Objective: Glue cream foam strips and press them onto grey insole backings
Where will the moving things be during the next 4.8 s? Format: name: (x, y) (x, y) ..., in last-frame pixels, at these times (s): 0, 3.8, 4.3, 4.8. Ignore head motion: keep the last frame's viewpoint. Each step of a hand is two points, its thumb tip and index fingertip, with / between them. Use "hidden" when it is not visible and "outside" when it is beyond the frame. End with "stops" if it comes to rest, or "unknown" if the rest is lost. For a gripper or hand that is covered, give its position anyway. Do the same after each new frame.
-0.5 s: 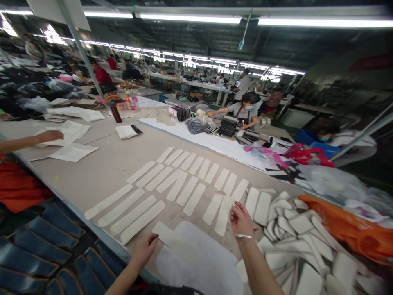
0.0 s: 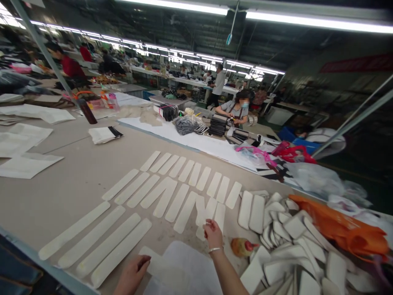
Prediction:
glue bottle with red nozzle: (242, 247) hidden hidden outside
long cream foam strip: (161, 267) (163, 274) (157, 271) (205, 292)
left hand: (148, 261)/(150, 261) (145, 264)/(141, 260) (144, 266)/(142, 268) (197, 293)/(194, 270)

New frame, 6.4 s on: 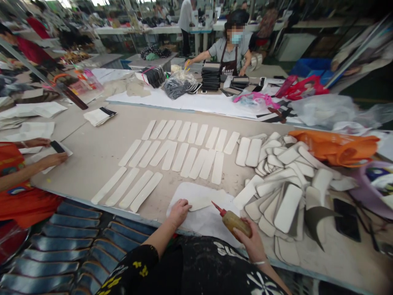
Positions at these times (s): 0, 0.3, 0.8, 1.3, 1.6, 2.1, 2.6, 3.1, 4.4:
glue bottle with red nozzle: (234, 222) (219, 217) (209, 212) (226, 208) (237, 203) (224, 210) (209, 213) (228, 212) (231, 207)
right hand: (234, 229)/(240, 219) (220, 224)/(224, 212) (211, 219)/(212, 209) (227, 213)/(231, 206) (237, 208)/(242, 201) (225, 215)/(230, 207) (211, 218)/(213, 208) (229, 217)/(233, 209) (231, 213)/(236, 204)

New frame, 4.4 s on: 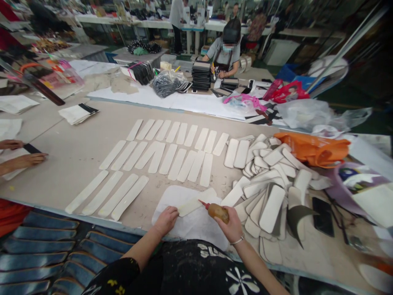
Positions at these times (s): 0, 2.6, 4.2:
glue bottle with red nozzle: (217, 211) (243, 237) hidden
long cream foam strip: (196, 202) (141, 203) (139, 201)
long cream foam strip: (235, 193) (235, 193) (195, 204)
left hand: (176, 216)/(179, 217) (125, 228)/(129, 225) (174, 208)/(177, 208)
right hand: (217, 218)/(222, 208) (247, 243)/(252, 235) unknown

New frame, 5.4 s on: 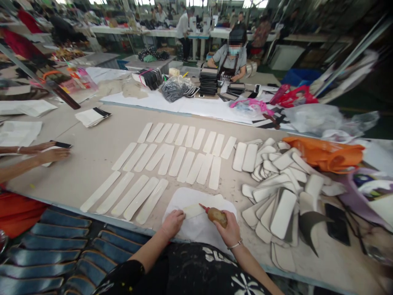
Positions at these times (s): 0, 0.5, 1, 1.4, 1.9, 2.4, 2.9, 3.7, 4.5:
glue bottle with red nozzle: (216, 216) (239, 211) (227, 213) (207, 217) (210, 223) (241, 215) (225, 216) (238, 217) (232, 228)
long cream foam strip: (203, 206) (203, 205) (204, 204) (202, 207) (205, 205) (204, 204) (205, 206) (203, 203) (166, 207)
right hand: (217, 221)/(222, 212) (240, 217)/(245, 208) (225, 223)/(230, 213) (207, 224)/(210, 212) (212, 230)/(214, 218) (241, 218)/(247, 212) (226, 222)/(229, 213) (238, 222)/(244, 216) (232, 233)/(238, 223)

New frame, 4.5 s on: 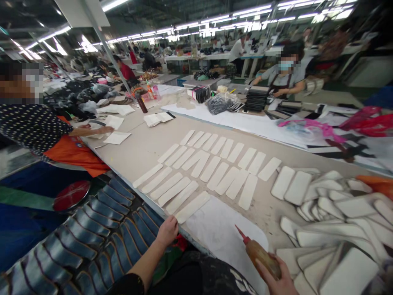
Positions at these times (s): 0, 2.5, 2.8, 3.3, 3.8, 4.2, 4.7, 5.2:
glue bottle with red nozzle: (261, 257) hidden outside outside (274, 271) (247, 245) (265, 249) (284, 258)
long cream foam strip: (347, 275) (295, 251) (253, 233) (250, 232) (246, 231) stops
left hand: (177, 223)/(178, 226) (265, 246)/(270, 244) (231, 231)/(231, 229) (229, 231)/(228, 230) (221, 230)/(224, 229) (220, 231)/(221, 232) stops

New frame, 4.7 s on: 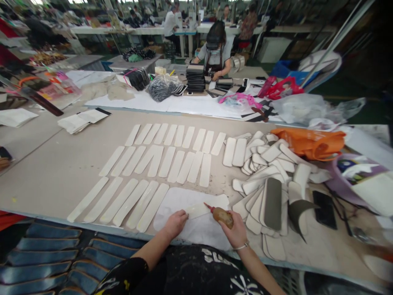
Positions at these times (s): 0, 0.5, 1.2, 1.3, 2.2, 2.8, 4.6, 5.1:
glue bottle with red nozzle: (222, 216) (235, 216) (241, 217) (245, 217) (224, 224) (268, 224) hidden hidden
long cream foam strip: (207, 206) (208, 206) (207, 206) (207, 206) (207, 206) (208, 206) (214, 205) (226, 214)
left hand: (186, 219)/(188, 221) (186, 219)/(188, 221) (187, 219)/(188, 221) (187, 219)/(187, 221) (187, 219)/(188, 222) (189, 218)/(189, 222) (197, 219)/(196, 221) (209, 228)/(208, 229)
right hand: (222, 221)/(227, 212) (233, 221)/(240, 212) (239, 222)/(245, 215) (243, 221)/(250, 215) (226, 230)/(231, 219) (278, 231)/(272, 223) unknown

